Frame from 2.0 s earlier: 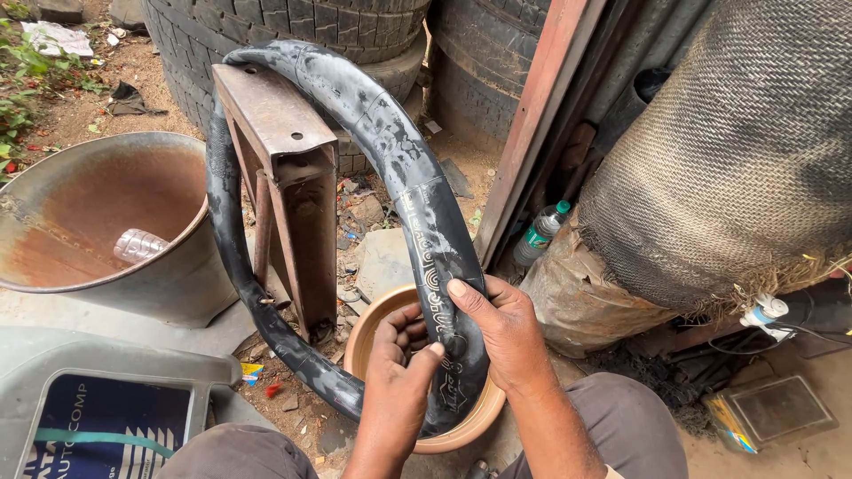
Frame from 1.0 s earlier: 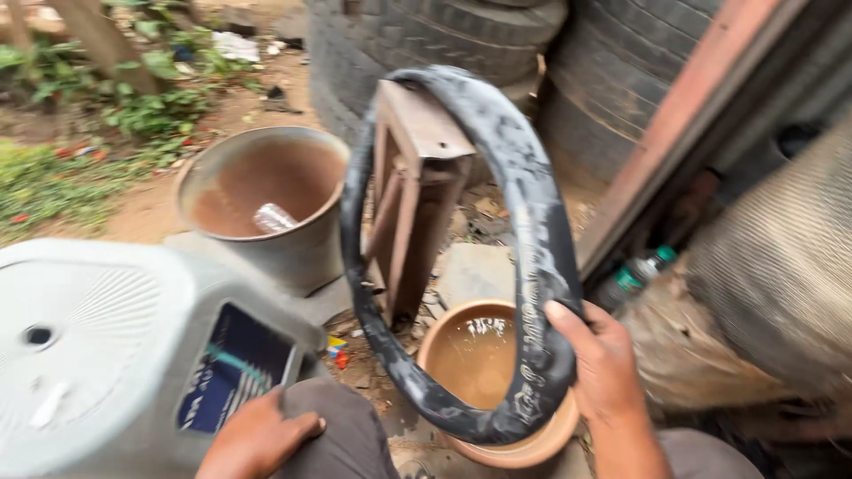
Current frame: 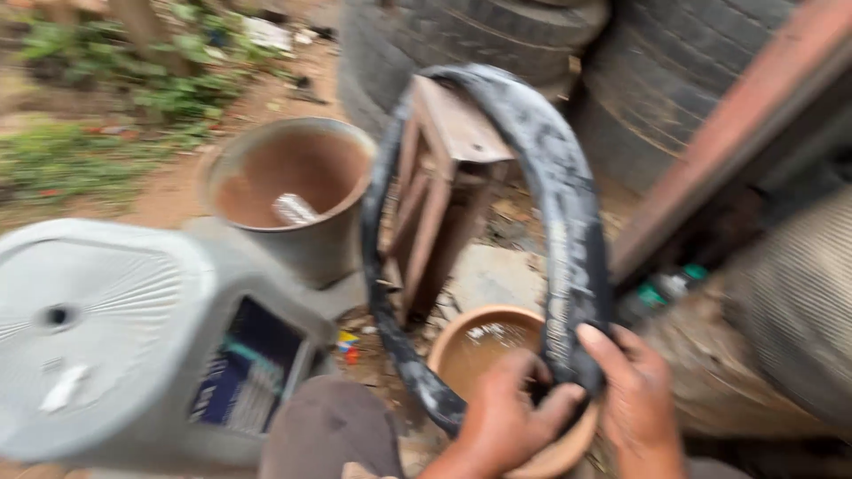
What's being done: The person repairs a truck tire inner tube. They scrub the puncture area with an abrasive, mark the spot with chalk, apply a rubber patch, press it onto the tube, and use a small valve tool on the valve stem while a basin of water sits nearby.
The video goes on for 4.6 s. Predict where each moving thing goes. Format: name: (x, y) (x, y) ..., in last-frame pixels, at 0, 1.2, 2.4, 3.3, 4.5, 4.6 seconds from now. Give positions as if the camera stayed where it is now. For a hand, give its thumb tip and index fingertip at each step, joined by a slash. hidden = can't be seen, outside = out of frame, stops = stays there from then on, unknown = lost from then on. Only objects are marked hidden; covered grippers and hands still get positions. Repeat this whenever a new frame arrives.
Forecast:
black rubber inner tube: (572, 220) (559, 226) stops
small metal valve tool: hidden (662, 348) (585, 368) (576, 376) stops
left hand: (584, 400)/(547, 391) (558, 386)/(538, 378) stops
right hand: (592, 333)/(581, 324) (680, 356)/(637, 329) (610, 381)/(594, 362) (600, 382)/(585, 371) stops

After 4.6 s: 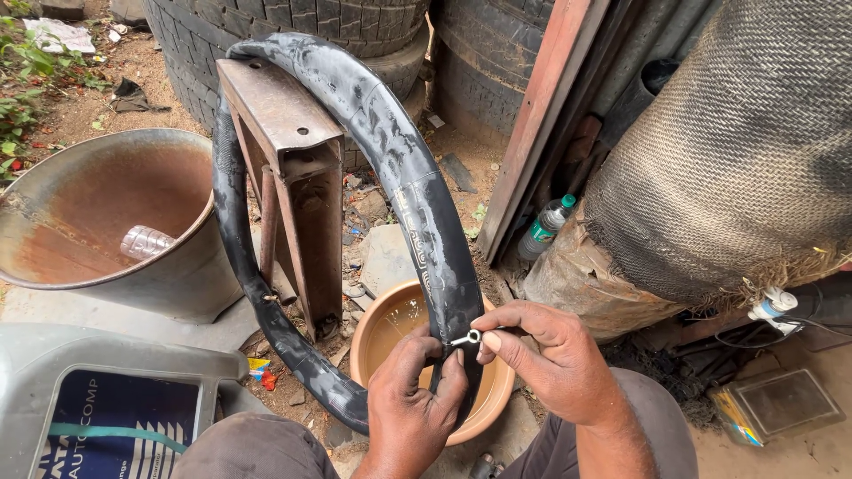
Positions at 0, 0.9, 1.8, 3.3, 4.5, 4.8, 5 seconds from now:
small metal valve tool: (473, 337) (469, 340) (470, 337) (472, 336) (498, 320) (539, 294) (540, 295)
right hand: (492, 341)/(480, 331) (490, 342)/(478, 332) (492, 339)/(476, 330) (492, 338)/(479, 331) (524, 323)/(506, 309) (562, 294)/(542, 278) (563, 294)/(545, 274)

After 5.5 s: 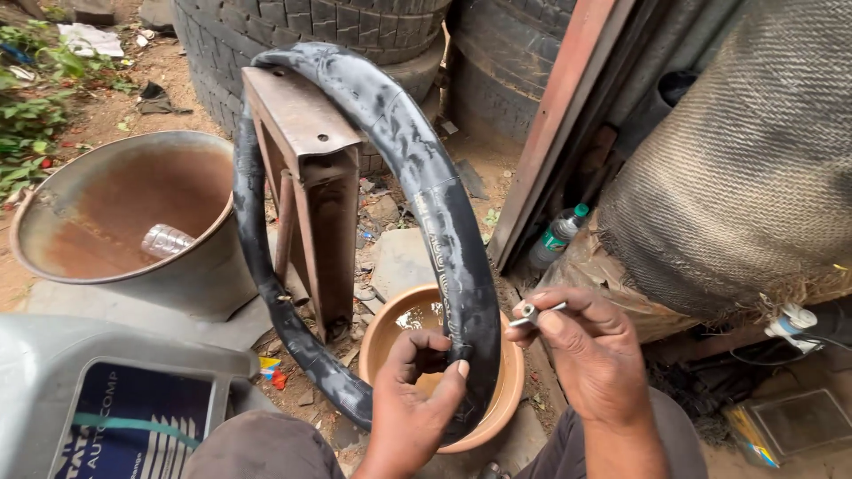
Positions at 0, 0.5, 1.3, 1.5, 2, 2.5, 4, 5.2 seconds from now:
small metal valve tool: (531, 314) (513, 327) (485, 345) (486, 344) (481, 343) (480, 344) (481, 339) (525, 323)
left hand: (461, 367)/(446, 348) (459, 359)/(435, 333) (457, 358)/(437, 316) (454, 355)/(443, 327) (457, 357)/(445, 331) (457, 358)/(447, 332) stops
right hand: (552, 320)/(541, 302) (533, 331)/(523, 317) (505, 352)/(498, 338) (508, 350)/(498, 337) (498, 349)/(493, 335) (498, 349)/(493, 339) (499, 345)/(495, 334) (556, 326)/(547, 310)

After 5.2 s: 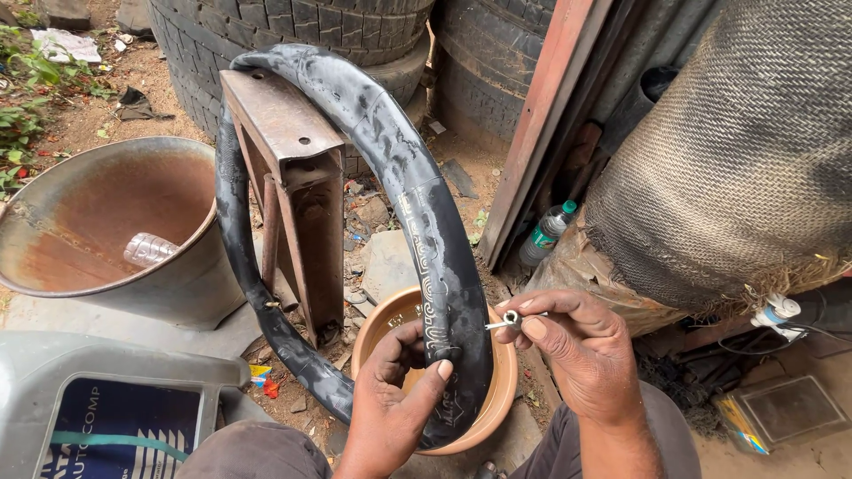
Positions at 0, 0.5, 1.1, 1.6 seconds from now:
left hand: (447, 368)/(437, 327) (437, 361)/(435, 327) (431, 356)/(430, 337) (421, 354)/(413, 333)
right hand: (539, 322)/(530, 306) (515, 311)/(490, 299) (469, 320)/(460, 312) (495, 290)/(488, 316)

